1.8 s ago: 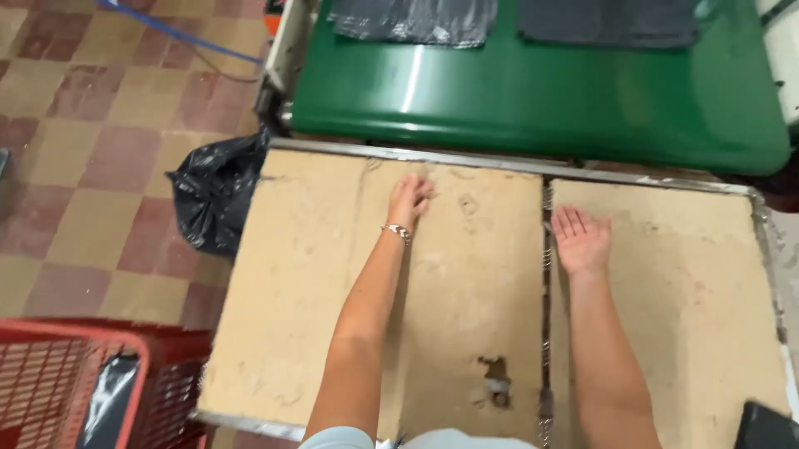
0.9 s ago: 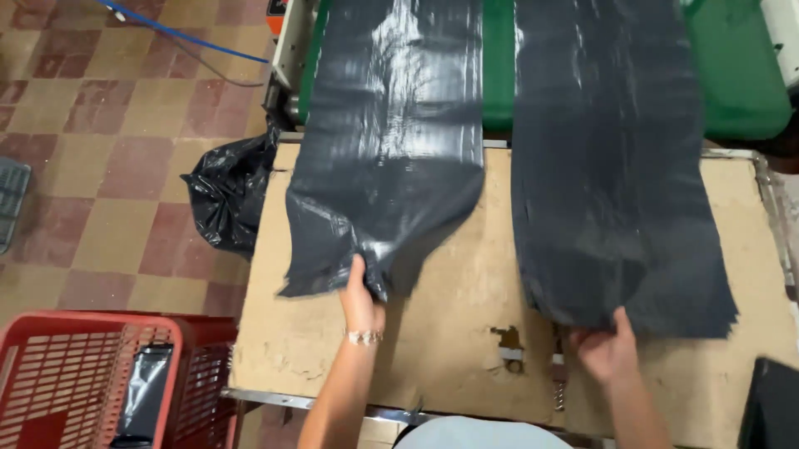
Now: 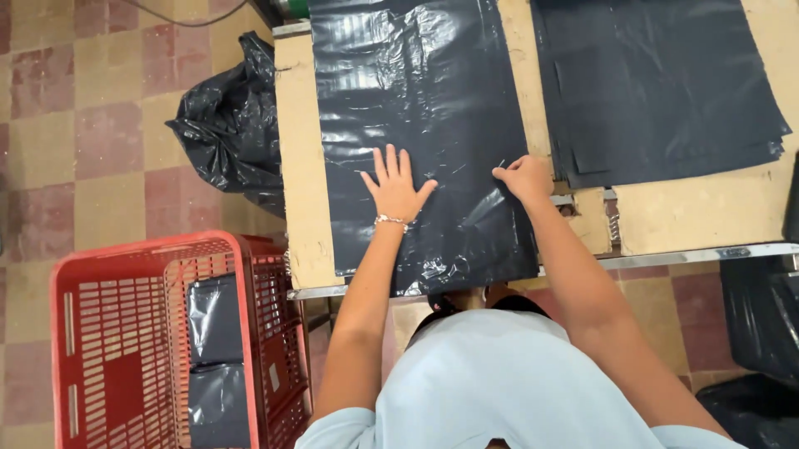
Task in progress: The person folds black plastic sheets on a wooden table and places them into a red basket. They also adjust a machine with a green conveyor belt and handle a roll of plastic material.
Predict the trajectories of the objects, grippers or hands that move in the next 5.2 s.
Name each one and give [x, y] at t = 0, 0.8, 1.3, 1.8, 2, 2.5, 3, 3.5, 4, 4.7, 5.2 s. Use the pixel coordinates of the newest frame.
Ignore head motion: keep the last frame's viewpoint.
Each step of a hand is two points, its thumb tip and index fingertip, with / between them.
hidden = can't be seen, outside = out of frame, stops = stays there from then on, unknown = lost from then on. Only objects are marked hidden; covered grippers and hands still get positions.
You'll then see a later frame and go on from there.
black plastic sheet stack: [422, 131] [420, 126] [412, 136] [434, 224] [438, 151] [437, 118] [436, 124] [438, 135] [439, 142] [443, 191] [443, 192]
left hand: [434, 183]/[404, 153] [464, 190]/[446, 156] [393, 291]/[379, 259] [289, 442]/[313, 415] [303, 219]/[343, 197] [346, 151]/[343, 163] [370, 228]/[360, 228] [419, 166]/[394, 136] [461, 129]/[450, 114] [325, 170]/[354, 166] [360, 245]/[365, 221]
right hand: [491, 173]/[505, 178] [511, 178]/[534, 169] [488, 167]/[487, 138] [641, 293]/[620, 290] [596, 224]/[597, 224] [522, 73]/[505, 89] [528, 199]/[531, 198] [501, 115]/[529, 86] [477, 52]/[493, 39] [522, 173]/[520, 176] [520, 211]/[513, 182]

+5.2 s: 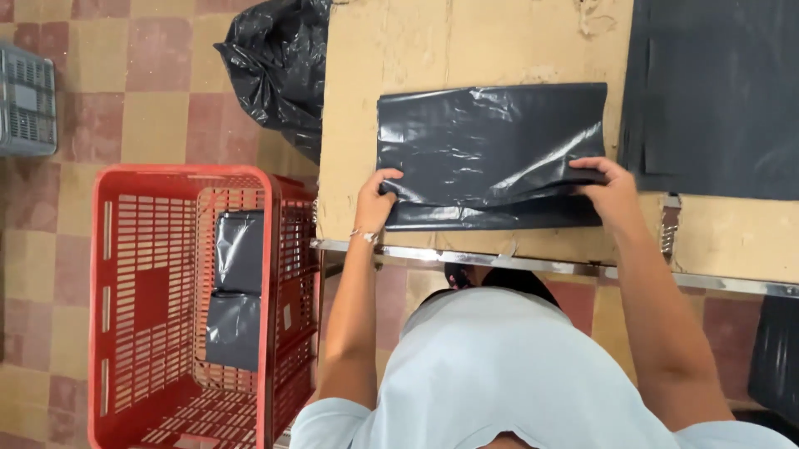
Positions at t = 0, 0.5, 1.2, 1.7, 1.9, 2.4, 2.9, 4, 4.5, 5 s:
black plastic sheet stack: [492, 156] [492, 166] [524, 187] [535, 184] [485, 163] stops
black plastic sheet stack: [717, 94] [717, 94] [717, 94] [717, 94] [717, 94] outside outside outside outside [745, 89]
left hand: [394, 197]/[403, 173] [416, 235]/[402, 220] [456, 137]/[473, 182] [481, 156]/[467, 148] [453, 138]/[437, 130] [645, 114]/[631, 125] [630, 112]/[621, 118] [742, 277]/[760, 267] outside [625, 89]/[594, 87]
right hand: [573, 191]/[573, 158] [599, 222]/[574, 212] [524, 248]/[521, 253] [563, 214]/[542, 217] [645, 229]/[646, 206] outside outside outside outside outside

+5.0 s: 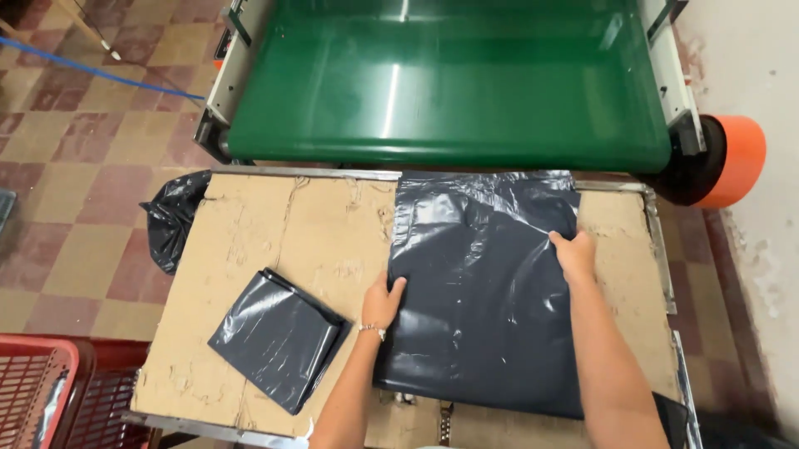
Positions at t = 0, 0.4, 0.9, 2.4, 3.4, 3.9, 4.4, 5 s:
black plastic sheet stack: [484, 289] [478, 290] [480, 282] [479, 338] [475, 347] [522, 366] [537, 372] [288, 332]
left hand: [405, 280]/[391, 273] [397, 281]/[383, 282] [395, 377]/[382, 375] [376, 268]/[407, 278] [416, 407]/[414, 390] [476, 307]/[483, 349] [479, 341]/[480, 333] [236, 316]/[225, 306]
right hand: [549, 231]/[567, 230] [535, 226]/[553, 230] [563, 384]/[563, 384] [569, 360]/[559, 356] [500, 372]/[509, 337] [546, 430]/[538, 418] [557, 422]/[560, 421] [318, 360]/[329, 340]

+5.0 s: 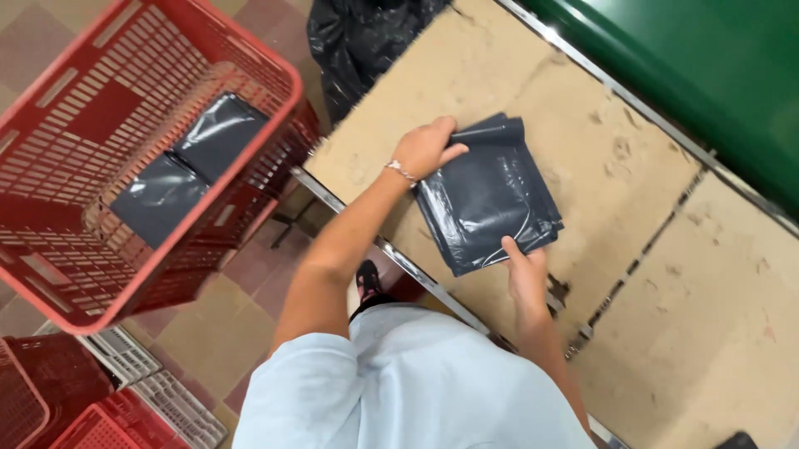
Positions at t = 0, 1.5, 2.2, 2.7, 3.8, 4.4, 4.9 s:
black plastic sheet stack: [488, 193] [206, 146] [214, 114] stops
black plastic sheet stack: hidden hidden outside outside [795, 230] [706, 278] [725, 268]
black plastic sheet stack: hidden hidden outside [598, 35] [536, 47] stops
left hand: [468, 149]/[455, 133] [189, 113]/[186, 111] [438, 104]/[442, 99] [585, 193]/[581, 148] [619, 198]/[618, 196] [536, 274]/[521, 248] [574, 256]/[582, 229]
right hand: [503, 235]/[516, 224] [233, 145]/[236, 127] [587, 244]/[582, 239] outside [776, 350]/[778, 380] [682, 368]/[697, 372] [797, 355]/outside

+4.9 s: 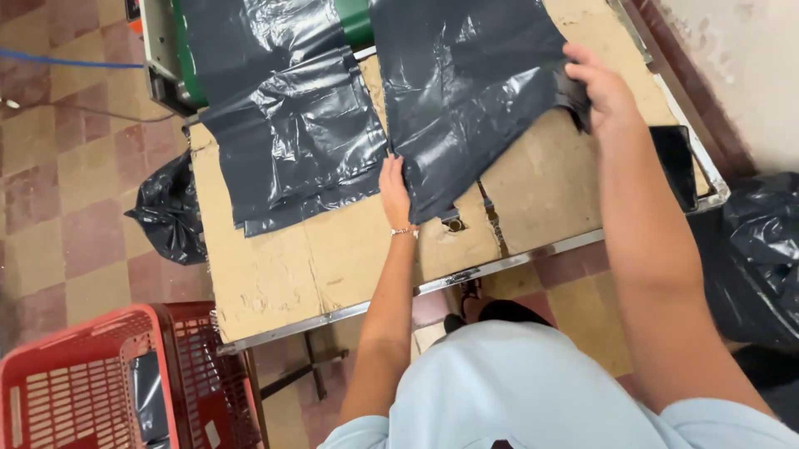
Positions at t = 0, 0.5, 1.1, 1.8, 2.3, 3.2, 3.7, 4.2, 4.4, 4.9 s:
black plastic sheet stack: [472, 87] [532, 198] [492, 120] [493, 112] [502, 153] [500, 172] [536, 178] stops
black plastic sheet stack: [287, 106] [287, 106] [287, 106] [287, 106] [287, 106] [287, 106] [287, 106] [302, 151] [308, 144] [305, 103]
left hand: [422, 181]/[404, 162] [466, 286]/[473, 282] [414, 93]/[393, 98] [489, 101]/[483, 94] [392, 118]/[431, 125] [458, 247]/[446, 217] [481, 139]/[491, 171] [407, 172]/[389, 158] [374, 180]/[351, 159] [372, 205]/[366, 184]
right hand: [568, 73]/[565, 51] [746, 233]/[725, 209] [539, 48]/[546, 50] [518, 31]/[529, 19] [576, 144]/[576, 145] [520, 180]/[524, 149] [569, 231]/[561, 234] [524, 164]/[532, 144] [403, 154]/[413, 133] [346, 153]/[376, 143]

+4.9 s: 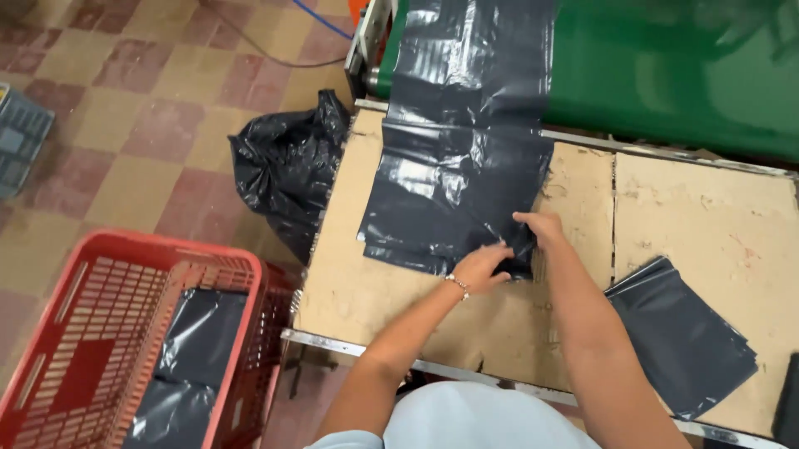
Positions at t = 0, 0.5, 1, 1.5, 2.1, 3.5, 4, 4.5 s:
black plastic sheet stack: [464, 137] [466, 136] [473, 178] [469, 248] [459, 200] [456, 228] [466, 256] [455, 272]
left hand: [509, 274]/[513, 252] [370, 208]/[353, 209] [394, 219]/[388, 223] [356, 313]/[369, 317] [375, 211]/[373, 223] [487, 246]/[477, 210] [387, 173]/[434, 193] [388, 215]/[372, 202]
right hand: [507, 214]/[531, 216] [500, 223]/[516, 212] [533, 271]/[541, 272] [631, 401]/[645, 406] [562, 205]/[541, 208] [510, 161]/[534, 160] [520, 217]/[527, 208] [549, 278]/[530, 269]

